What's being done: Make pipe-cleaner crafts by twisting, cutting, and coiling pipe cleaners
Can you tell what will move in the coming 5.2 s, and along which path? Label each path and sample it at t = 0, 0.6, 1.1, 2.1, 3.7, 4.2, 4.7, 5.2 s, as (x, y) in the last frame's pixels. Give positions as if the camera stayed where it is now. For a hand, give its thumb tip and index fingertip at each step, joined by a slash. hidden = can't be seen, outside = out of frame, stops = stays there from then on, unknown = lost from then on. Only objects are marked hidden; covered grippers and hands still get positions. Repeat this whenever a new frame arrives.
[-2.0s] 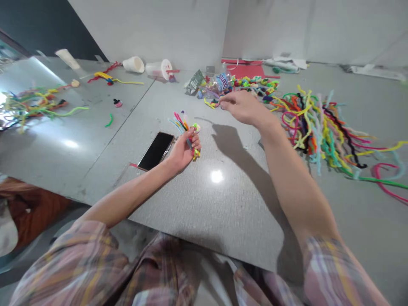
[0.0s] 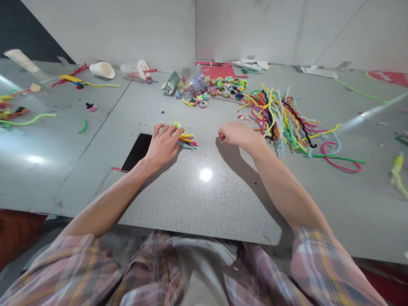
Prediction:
left hand: (176, 143)/(186, 134) (178, 141)/(186, 136) (179, 141)/(186, 136) (176, 142)/(183, 129) (182, 145)/(189, 136) (188, 151)/(198, 141) (188, 150)/(196, 141) (204, 162)/(203, 160)

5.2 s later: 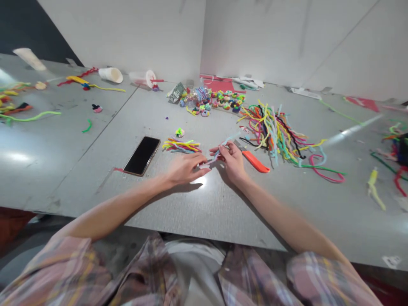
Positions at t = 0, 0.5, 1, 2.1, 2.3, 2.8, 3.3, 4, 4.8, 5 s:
bundle of short colorful pipe cleaners: (182, 146) (182, 146) (182, 146) (182, 146) (182, 146) (185, 147) (186, 147) (185, 152) (200, 163) (201, 167)
light blue pipe cleaner: (220, 150) (220, 152) (216, 149) (213, 155) (204, 144) (184, 146) hidden hidden hidden hidden
left hand: (206, 166)/(205, 165) (206, 166)/(201, 168) (197, 151)/(200, 161) (198, 149)/(201, 151) (191, 138)/(192, 142) (172, 140)/(177, 139) (181, 151)/(190, 144) (181, 150)/(184, 151) (194, 164)/(195, 163) (195, 165)/(195, 166)
right hand: (219, 144)/(222, 147) (218, 149)/(219, 151) (220, 149)/(219, 147) (220, 147)/(214, 148) (221, 147)/(214, 147) (220, 148)/(214, 147) (219, 148)/(214, 148) (217, 148)/(213, 151) (199, 168)/(200, 164) (201, 168)/(202, 169)

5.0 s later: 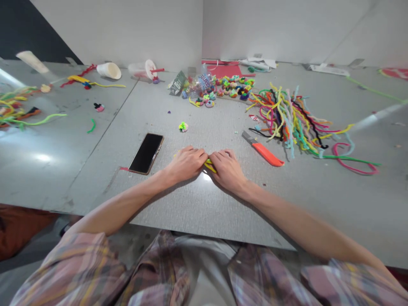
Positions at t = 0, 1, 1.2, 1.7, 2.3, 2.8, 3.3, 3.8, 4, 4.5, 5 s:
bundle of short colorful pipe cleaners: (207, 163) (180, 114) (184, 116) stops
pale pink pipe cleaner: hidden hidden hidden hidden (174, 101) (179, 107) (198, 132) (209, 163) stops
left hand: (201, 161)/(201, 162) (176, 119)/(180, 119) (179, 121)/(184, 111) (177, 115)/(179, 115) (176, 103)/(177, 103) (172, 110)/(171, 111) (193, 134)/(191, 136) (212, 157)/(210, 162) (211, 157)/(212, 166) (213, 163)/(211, 170) (213, 162)/(209, 170)
right hand: (207, 164)/(209, 165) (207, 164)/(205, 163) (207, 165)/(205, 163) (207, 166)/(206, 166) (207, 166)/(205, 166) (207, 166)/(205, 166) (219, 154)/(219, 141) (222, 151)/(220, 155) (222, 154)/(219, 157) stops

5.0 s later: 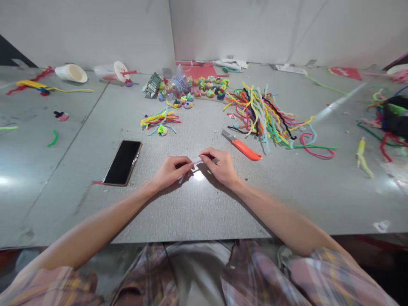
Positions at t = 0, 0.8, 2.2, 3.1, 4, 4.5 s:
pale pink pipe cleaner: (191, 167) (178, 145) (185, 154) (182, 154) (182, 163) (181, 164)
left hand: (194, 165)/(192, 173) (181, 146)/(183, 154) (189, 155)/(190, 160) (188, 163)/(190, 150) (186, 155)/(190, 153) (185, 155)/(190, 153)

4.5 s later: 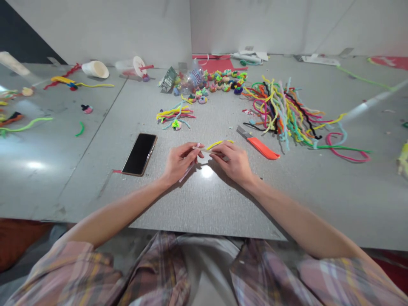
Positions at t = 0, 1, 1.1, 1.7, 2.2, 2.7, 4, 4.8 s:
pale pink pipe cleaner: (194, 158) (200, 172) (199, 172) (200, 173) (199, 175) (199, 175) (198, 175) (194, 165)
left hand: (200, 149)/(204, 148) (206, 168)/(207, 171) (206, 169)/(207, 171) (207, 170)/(208, 172) (207, 168)/(205, 172) (209, 170)/(207, 171) (208, 169)/(205, 171) (199, 148)/(202, 151)
right hand: (211, 154)/(211, 154) (211, 167)/(210, 170) (212, 167)/(211, 171) (212, 168)/(211, 169) (213, 167)/(212, 170) (216, 162)/(215, 166) (213, 164)/(213, 169) (210, 156)/(207, 156)

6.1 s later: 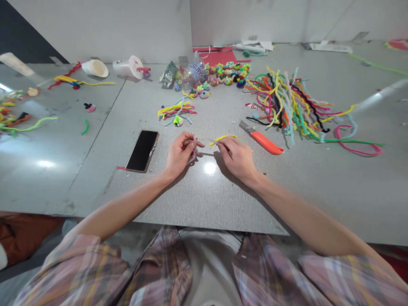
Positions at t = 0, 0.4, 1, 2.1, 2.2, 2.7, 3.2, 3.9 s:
pale pink pipe cleaner: (194, 154) (203, 150) (204, 155) (198, 160) (198, 162) (201, 160) stops
left hand: (198, 140)/(196, 142) (198, 143)/(198, 145) (197, 138)/(198, 144) (202, 146)/(202, 147) stops

